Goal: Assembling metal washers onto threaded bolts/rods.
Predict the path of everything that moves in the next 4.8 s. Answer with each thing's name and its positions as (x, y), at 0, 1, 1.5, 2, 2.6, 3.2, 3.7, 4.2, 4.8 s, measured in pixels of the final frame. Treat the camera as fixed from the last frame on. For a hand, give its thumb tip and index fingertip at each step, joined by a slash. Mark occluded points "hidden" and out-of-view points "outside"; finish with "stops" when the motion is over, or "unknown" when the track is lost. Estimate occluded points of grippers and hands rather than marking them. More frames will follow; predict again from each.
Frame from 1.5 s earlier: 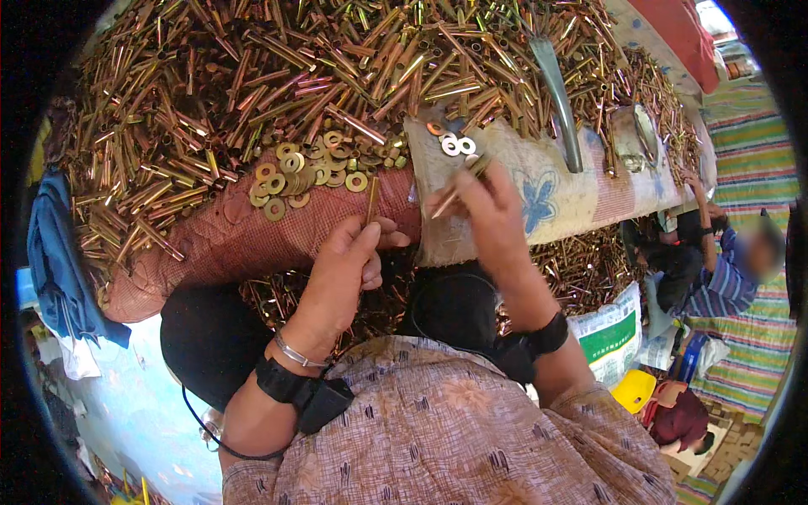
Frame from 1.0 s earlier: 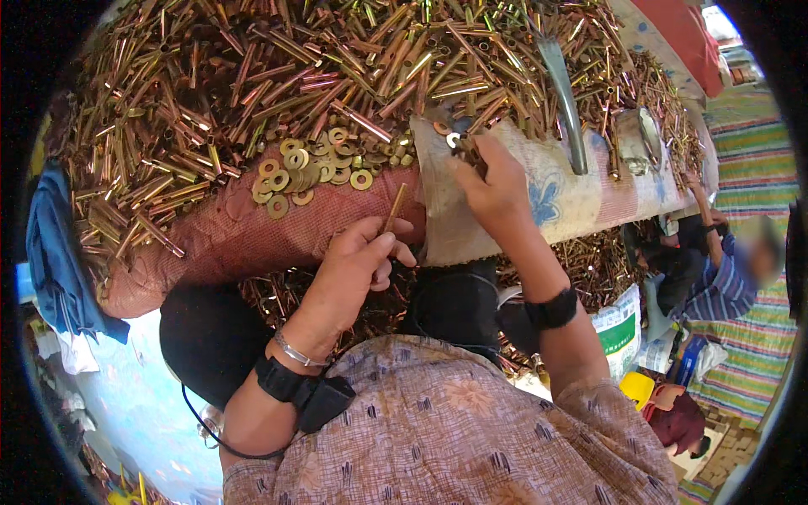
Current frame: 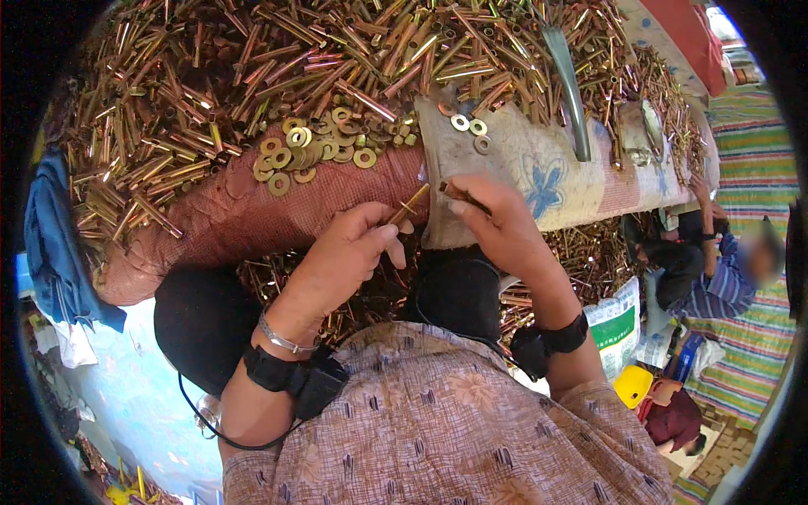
brass threaded bolt: (409, 206) (415, 236) (410, 220) (405, 208) (412, 210) (416, 208) (389, 187) (356, 169) (355, 182)
brass sleeve tube: (460, 194) (443, 227) (466, 186) (443, 212) (473, 167) (456, 165) (391, 180) (355, 166) (355, 179)
flat metal washer: (408, 208) (413, 238) (404, 224) (400, 211) (409, 213) (410, 213) hidden hidden hidden
left hand: (392, 230)/(406, 231) (391, 254)/(397, 255) (391, 241)/(401, 241) (382, 230)/(395, 235) (394, 233)/(408, 236) (394, 233)/(406, 235) (385, 201)/(388, 197) (365, 192)/(364, 201) (375, 202)/(377, 202)
right hand: (458, 202)/(455, 177) (462, 225)/(447, 203) (457, 189)/(464, 163) (456, 222)/(457, 206) (480, 163)/(474, 151) (465, 163)/(456, 153) (390, 209)/(387, 197) (385, 118)/(386, 95) (504, 95)/(500, 87)

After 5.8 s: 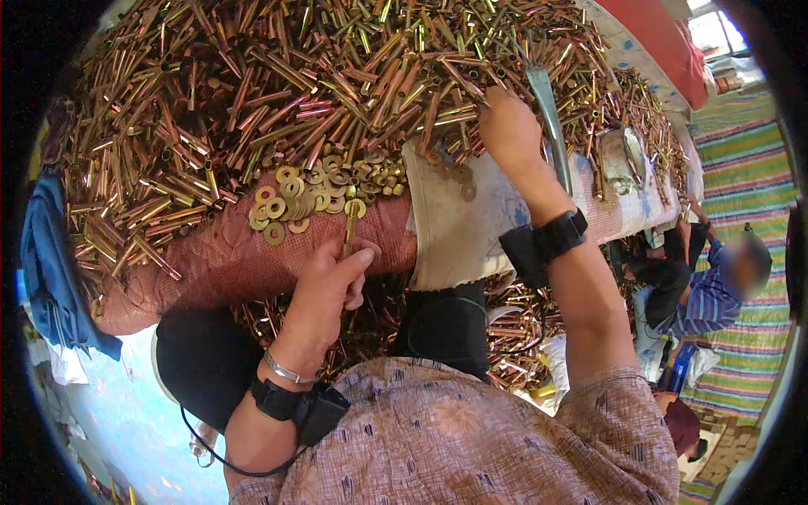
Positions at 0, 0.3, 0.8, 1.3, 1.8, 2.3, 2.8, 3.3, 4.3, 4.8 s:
brass threaded bolt: (350, 229) (348, 219) (368, 243) (371, 247) (369, 243) (367, 245) (366, 245) (360, 244) stops
brass threaded bolt: hidden (505, 105) (410, 243) (417, 243) (413, 248) stops
brass sleeve tube: (350, 226) (348, 217) (368, 243) hidden hidden hidden hidden hidden hidden hidden
copper-toned sleeve tube: hidden (565, 117) (479, 199) (461, 203) (439, 224) (462, 194) (458, 199) (457, 198) (454, 204) (458, 198)
flat metal washer: (463, 174) (463, 174) (467, 189) (444, 205) (421, 231) (416, 241) stops
left hand: (370, 252)/(371, 250) (366, 246)/(370, 239) (386, 266)/(386, 263) (393, 269)/(392, 261) (395, 272)/(392, 263) (390, 272)/(389, 263) (391, 271)/(387, 263) (390, 271)/(387, 261) (379, 268)/(379, 258) (384, 268)/(382, 263)
right hand: (488, 108)/(492, 105) (535, 120)/(540, 123) (466, 211)/(476, 190) (444, 218)/(446, 212) (424, 240)/(422, 228) (476, 184)/(462, 175) (475, 186)/(460, 177) (465, 185)/(451, 181) (466, 194)/(451, 190) (464, 191)/(450, 178)

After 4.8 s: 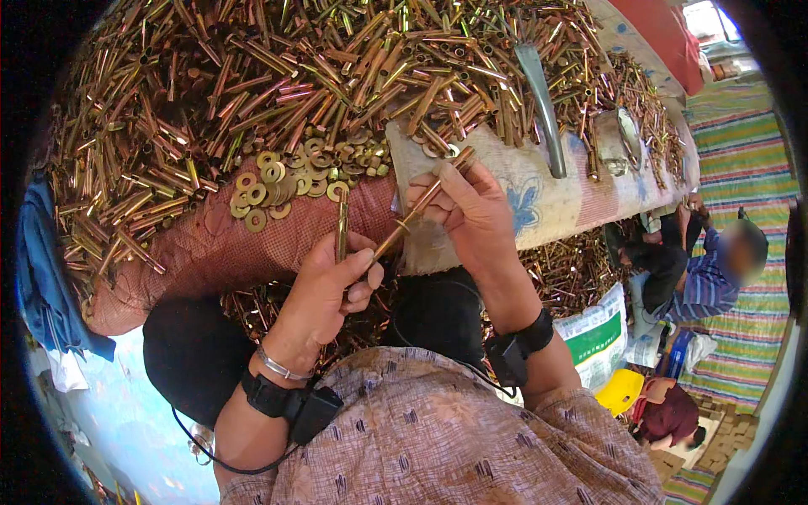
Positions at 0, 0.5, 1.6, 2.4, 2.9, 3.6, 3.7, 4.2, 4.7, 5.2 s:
brass threaded bolt: (342, 226) (342, 230) (346, 227) (345, 226) (345, 227) (374, 228) (377, 228) (347, 232) (353, 239) (358, 240)
brass threaded bolt: (395, 234) (393, 237) (398, 232) (395, 229) (398, 231) (415, 246) (418, 245) (389, 242) (394, 244) (396, 248)
copper-toned sleeve tube: (444, 177) (438, 189) (443, 177) (440, 177) (441, 177) (491, 182) (495, 184) (599, 125) hidden hidden
flat metal washer: (401, 225) (401, 228) (403, 222) (404, 219) (404, 223) (418, 244) (420, 243) (380, 253) (386, 254) (387, 258)
left hand: (369, 252)/(367, 247) (375, 255)/(370, 250) (374, 253)/(372, 251) (374, 250)/(369, 241) (374, 251)/(370, 250) (389, 261)/(384, 262) (393, 257)/(389, 260) (359, 261)/(360, 252) (371, 261)/(365, 261) (374, 264)/(368, 261)
right hand: (450, 170)/(436, 157) (445, 176)/(433, 170) (437, 180)/(428, 182) (429, 177)/(429, 181) (426, 180)/(426, 186) (469, 196)/(464, 200) (475, 195)/(470, 199) (602, 136)/(597, 138) (633, 128)/(627, 127) (569, 126)/(578, 119)

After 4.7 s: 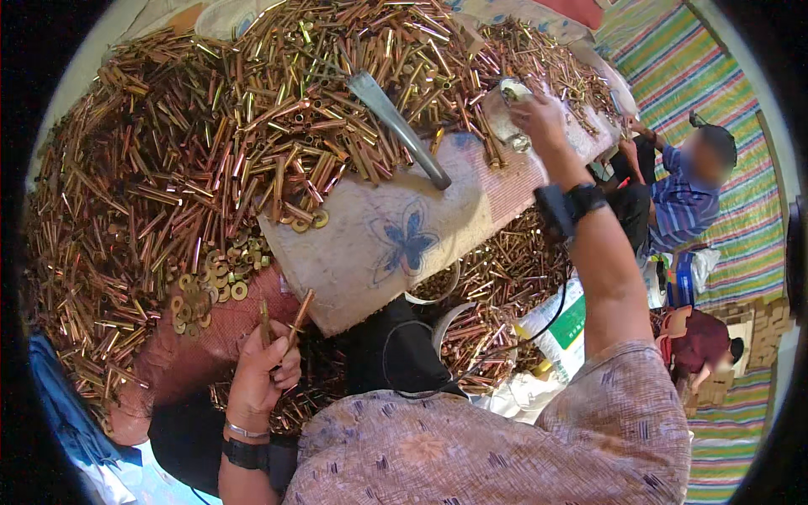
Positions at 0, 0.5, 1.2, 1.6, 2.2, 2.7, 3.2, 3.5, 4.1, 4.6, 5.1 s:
brass threaded bolt: (300, 317) (307, 318) (307, 307) (297, 318) (275, 302) (263, 311) (259, 308) (272, 314) (279, 316) (275, 313) (286, 315)
brass threaded bolt: hidden hidden hidden hidden hidden hidden (286, 276) (292, 297) (300, 299) (298, 301) (306, 304)
copper-toned sleeve tube: hidden hidden (332, 245) (302, 284) (275, 302) (263, 311) (259, 308) hidden hidden hidden hidden
copper-toned sleeve tube: hidden hidden hidden hidden hidden (269, 187) (303, 226) (342, 219) (324, 251) (327, 247) (314, 241)
flat metal washer: hidden hidden hidden hidden hidden hidden hidden (322, 215) (304, 259) (297, 311) (305, 317)
left hand: (283, 339)/(284, 338) (291, 339)/(289, 336) (296, 339)/(293, 333) (286, 330)/(291, 325) (279, 321)/(289, 322) (283, 330)/(291, 322) (275, 319)/(283, 310) (294, 332)/(296, 325) (297, 335)/(300, 327) (296, 335)/(296, 328) (303, 340)/(302, 333)
right hand: (521, 93)/(516, 95) (462, 121)/(470, 110) (330, 250)/(325, 245) (298, 294)/(298, 287) (299, 200)/(278, 184) (286, 185)/(274, 175) (285, 248)/(288, 239) (321, 234)/(324, 218) (312, 257)/(320, 252) (317, 246)/(309, 242) (312, 224)/(302, 223)

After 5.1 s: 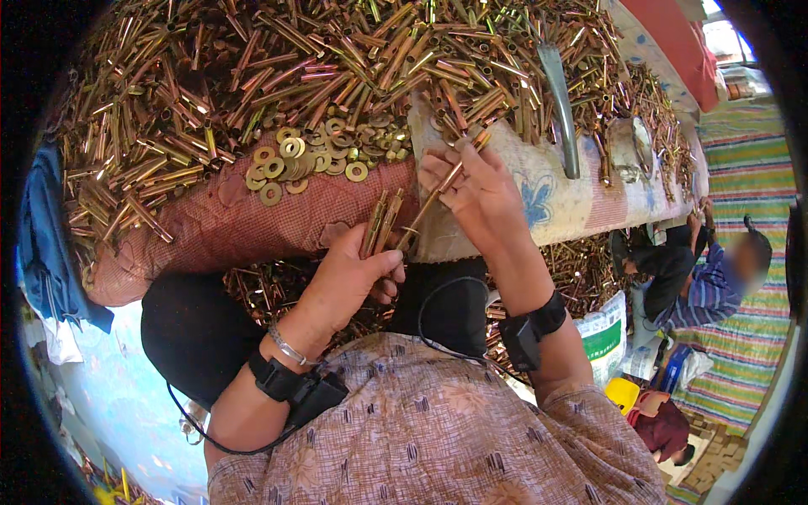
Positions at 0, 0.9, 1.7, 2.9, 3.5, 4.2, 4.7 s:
brass threaded bolt: (374, 225) (363, 214) (366, 220) (356, 214) stops
brass threaded bolt: (389, 221) (377, 210) (379, 216) (369, 209) stops
brass threaded bolt: (418, 218) (394, 206) (392, 212) (383, 207) stops
copper-toned sleeve tube: (463, 162) (394, 206) (392, 212) (383, 207) hidden hidden hidden
brass sleeve tube: hidden hidden hidden hidden hidden (480, 152) (435, 190)
flat metal washer: hidden hidden hidden hidden (468, 141) (465, 143) (421, 185)
left hand: (399, 254)/(396, 246) (397, 239)/(395, 231) (404, 247)/(395, 239) (395, 242)/(387, 233) (394, 233)/(398, 222) (399, 237)/(393, 229) (395, 236)/(392, 230)
right hand: (472, 144)/(458, 139) (460, 117)/(454, 97) (466, 137)/(477, 127) (468, 93)/(466, 79) (416, 229)/(426, 220) (476, 151)/(481, 145) (440, 193)/(445, 189)

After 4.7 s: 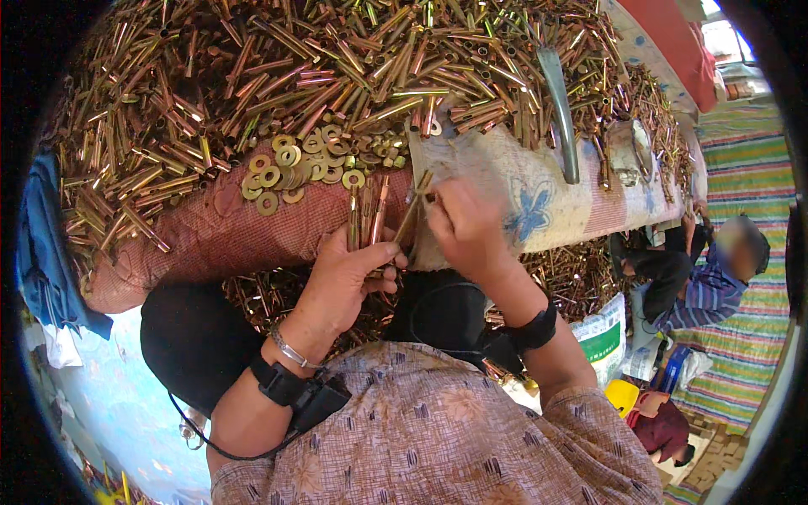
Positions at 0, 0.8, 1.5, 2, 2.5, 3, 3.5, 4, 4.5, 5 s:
brass threaded bolt: (353, 218) (361, 223) (355, 223) (354, 223) (353, 219) (337, 215) (338, 223) (314, 233) (263, 248) (251, 260)
brass threaded bolt: (367, 215) (375, 221) (368, 217) (366, 218) (365, 215) (348, 210) (350, 217) (325, 227) (273, 241) (260, 254)
brass threaded bolt: (380, 211) (389, 217) (381, 217) (376, 224) (378, 213) (361, 206) (361, 217) (335, 223) (284, 238) (270, 252)
brass threaded bolt: (413, 208) (418, 221) (398, 211) (388, 210) (394, 208) (374, 198) (378, 208) (353, 213) (298, 227) (283, 239)
brass threaded bolt: hidden hidden hidden hidden hidden (470, 145) (404, 205) (376, 213) (319, 219) (302, 234)
brass sleeve tube: (432, 197) (465, 162) (398, 211) (388, 210) (394, 208) (374, 198) hidden hidden hidden hidden
brass sleeve tube: hidden hidden hidden hidden hidden hidden hidden hidden (413, 96) (324, 158)
flat metal washer: (418, 192) (424, 212) hidden hidden hidden hidden hidden hidden hidden hidden
left hand: (391, 244)/(389, 238) (396, 256)/(390, 242) (399, 246)/(395, 237) (398, 249)/(396, 238) (396, 249)/(400, 231) (384, 230)/(385, 214) (390, 249)/(382, 236) (362, 257)/(357, 243) (312, 268)/(306, 251) (297, 277)/(293, 266)
right hand: (437, 200)/(441, 196) (476, 140)/(464, 136) (450, 145)/(454, 136) (459, 127)/(456, 111) (467, 76)/(468, 65) (507, 122)/(507, 123) (441, 114)/(439, 102) (390, 125)/(373, 98) (403, 108)/(401, 102) (332, 174)/(329, 143)

